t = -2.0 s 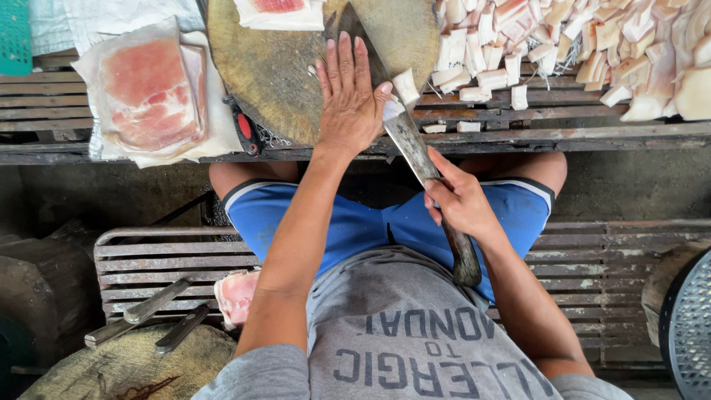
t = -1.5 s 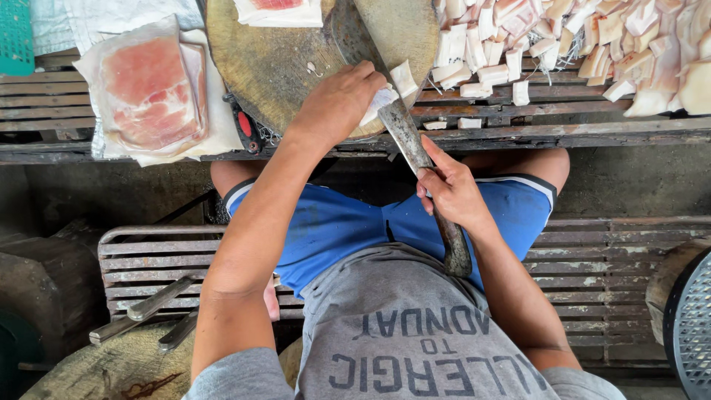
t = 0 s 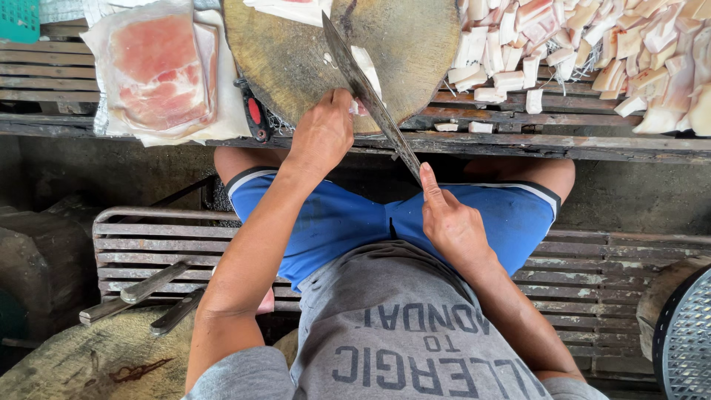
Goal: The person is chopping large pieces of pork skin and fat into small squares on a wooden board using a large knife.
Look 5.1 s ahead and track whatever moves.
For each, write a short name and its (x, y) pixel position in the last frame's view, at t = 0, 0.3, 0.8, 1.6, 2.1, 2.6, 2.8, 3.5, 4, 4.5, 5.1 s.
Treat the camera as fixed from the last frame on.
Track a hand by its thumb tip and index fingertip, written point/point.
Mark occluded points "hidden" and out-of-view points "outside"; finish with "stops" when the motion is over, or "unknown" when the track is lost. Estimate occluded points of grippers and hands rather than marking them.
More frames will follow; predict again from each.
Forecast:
large machete-style knife: (394, 136) (367, 117) (409, 151) (329, 178) (326, 168) (406, 132) (458, 113) (534, 87) (483, 89) (448, 116) (448, 97)
pork strip with pink patch: (364, 76) (348, 76) (377, 100) (377, 100) (377, 100) (377, 100) (339, 57) (415, 83) (413, 99) (406, 105) (400, 92)
small pork trimming: (357, 107) (350, 115) (334, 116) (255, 207) hidden hidden hidden hidden hidden hidden hidden
left hand: (348, 112)/(342, 106) (347, 122)/(341, 114) (336, 119)/(330, 115) (250, 219)/(244, 207) (247, 224)/(237, 220) (352, 106)/(307, 94) (386, 81)/(351, 48) (400, 98)/(387, 86) (399, 97)/(394, 97) (392, 96)/(390, 91) (388, 95)/(384, 94)
right hand: (427, 204)/(425, 165) (404, 181)/(398, 141) (440, 210)/(441, 172) (376, 215)/(362, 184) (374, 201)/(359, 170) (433, 189)/(431, 146) (474, 178)/(482, 131) (527, 174)/(555, 142) (506, 168)/(521, 126) (473, 180)/(475, 139) (478, 184)/(481, 143)

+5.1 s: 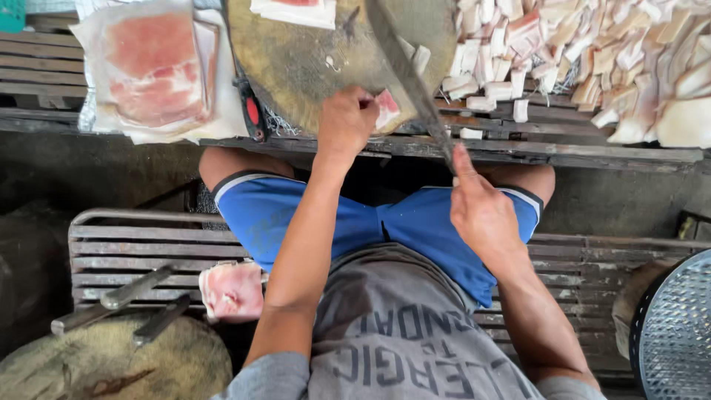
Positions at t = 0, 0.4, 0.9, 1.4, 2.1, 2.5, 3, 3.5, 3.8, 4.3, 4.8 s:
large machete-style knife: (430, 114) (418, 133) (407, 151) (495, 104) (485, 122) (465, 128) (439, 106) (438, 120) (432, 109) (427, 115) (427, 138)
pork strip with red meat layer: (294, 2) (294, 2) (294, 2) outside (384, 79) (433, 101) (430, 100) (425, 97) (425, 98) (435, 87) (434, 87)
left hand: (373, 111)/(369, 110) (365, 113)/(358, 105) (322, 73)/(321, 66) (290, 26)/outside (395, 73)/(367, 22) (410, 127)/(410, 83) (415, 100)/(403, 52) (414, 98)/(397, 53) (414, 98)/(394, 53) stops
right hand: (457, 198)/(461, 159) (448, 192)/(454, 156) (446, 214)/(445, 177) (498, 167)/(517, 132) (486, 183)/(504, 149) (469, 183)/(483, 147) (443, 146)/(455, 109) (448, 169)/(458, 132) (440, 153)/(448, 114) (436, 160)/(441, 121) (438, 181)/(442, 142)

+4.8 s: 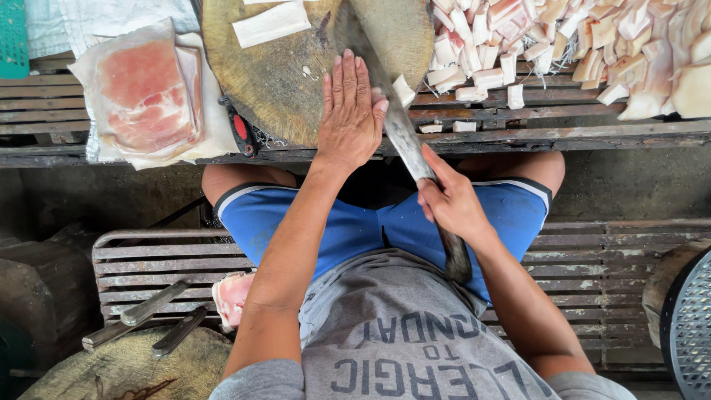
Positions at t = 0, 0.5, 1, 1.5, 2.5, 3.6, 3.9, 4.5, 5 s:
large machete-style knife: (405, 142) (414, 165) (392, 147) (347, 140) (357, 150) (247, 267) (274, 208) (480, 120) (455, 114)
pork strip with red meat layer: (398, 94) (396, 98) (384, 97) (356, 111) (310, 99) (251, 189) (251, 189) (373, 67) (396, 105)
small pink meat trimming: hidden hidden (358, 113) (331, 138) (324, 133) (243, 322) hidden hidden hidden
left hand: (385, 102)/(358, 60) (381, 100)/(352, 61) (354, 127)/(355, 85) (326, 139)/(318, 130) (323, 138)/(316, 132) (248, 328)/(243, 329) (228, 256)/(219, 254) (386, 102)/(392, 78) (380, 135)/(384, 106)
right hand: (421, 186)/(422, 144) (433, 206)/(431, 165) (415, 190)/(411, 151) (379, 188)/(372, 147) (391, 196)/(385, 155) (306, 274)/(278, 255) (328, 240)/(304, 209) (491, 197)/(508, 149) (481, 182)/(488, 141)

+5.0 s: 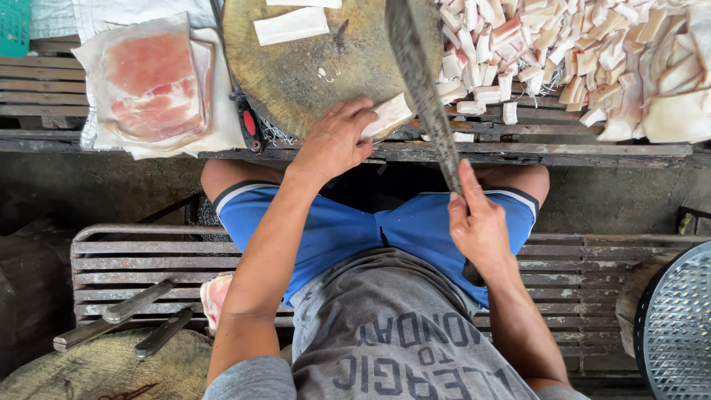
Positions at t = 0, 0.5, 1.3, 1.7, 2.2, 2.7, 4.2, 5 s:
large machete-style knife: (439, 131) (412, 131) (516, 116) (434, 113) (417, 121) (436, 123) (441, 111) (425, 122)
pork strip with red meat layer: (386, 117) (379, 123) (378, 113) (371, 111) (383, 108) hidden hidden hidden
white pork fat strip: (291, 26) (291, 26) (291, 26) (291, 26) (291, 26) (304, 16) (378, 114) (368, 125)
left hand: (367, 144)/(373, 117) (362, 145)/(363, 124) (370, 138)/(366, 124) (372, 139)/(369, 121) (362, 137)/(351, 109) (295, 27)/outside (372, 135)/(366, 107) (372, 135)/(361, 113)
right hand: (458, 197)/(467, 159) (439, 194)/(438, 155) (509, 197)/(538, 164) (461, 188)/(470, 149) (448, 189)/(453, 150) (460, 194)/(469, 160) (452, 190)/(464, 167) (454, 199)/(464, 163)

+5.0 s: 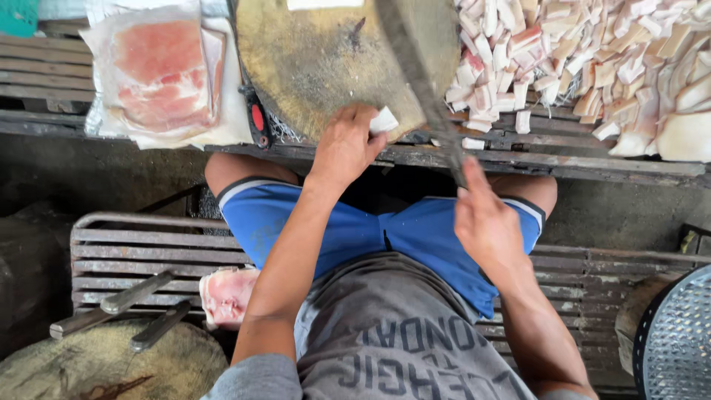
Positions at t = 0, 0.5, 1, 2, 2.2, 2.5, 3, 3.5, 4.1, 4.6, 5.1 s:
large machete-style knife: (439, 120) (423, 130) (449, 106) (582, 111) (430, 104) (489, 106) (456, 104) (437, 114) (465, 110) (417, 119) (431, 109)
white pork fat strip: (324, 3) (324, 3) outside (390, 111) (386, 115) (386, 114) (384, 118) (381, 116) (378, 114) (389, 106) hidden
left hand: (384, 132)/(374, 109) (349, 100)/(335, 81) outside (376, 137)/(377, 112) (373, 138)/(372, 114) (377, 135)/(374, 110) (381, 132)/(375, 104) (379, 137)/(370, 114) (382, 138)/(364, 111) (378, 140)/(371, 115) (373, 123)/(377, 104)
right hand: (465, 198)/(477, 162) (453, 200)/(460, 159) (471, 182)/(485, 146) (523, 203)/(564, 173) (462, 192)/(470, 159) (494, 200)/(520, 161) (481, 194)/(496, 157) (467, 195)/(479, 157) (482, 197)/(500, 162) (448, 196)/(452, 156) (472, 170)/(483, 135)

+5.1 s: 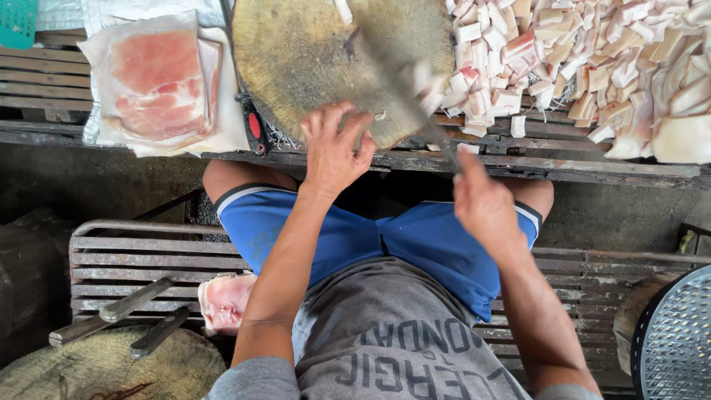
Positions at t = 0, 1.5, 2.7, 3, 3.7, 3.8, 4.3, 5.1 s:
large machete-style knife: (422, 120) (324, 127) (373, 124) (486, 103) (470, 119) (479, 116) (434, 135) (446, 161)
large pork skin slab with red meat: (153, 80) (187, 70) outside (283, 119) (420, 96) (414, 83) (391, 82) (392, 111)
left hand: (366, 135)/(368, 117) (234, 84)/(204, 86) (53, 101)/(87, 59) (291, 57)/(331, 29) (386, 81)/(374, 70) (376, 79)/(360, 66) (401, 131)/(382, 119) (372, 145)/(375, 141)
right hand: (465, 178)/(473, 144) (348, 168)/(345, 130) (396, 185)/(393, 144) (490, 162)/(503, 122) (484, 186)/(498, 148) (487, 185)/(501, 146) (462, 200)/(468, 163) (485, 219)/(485, 180)

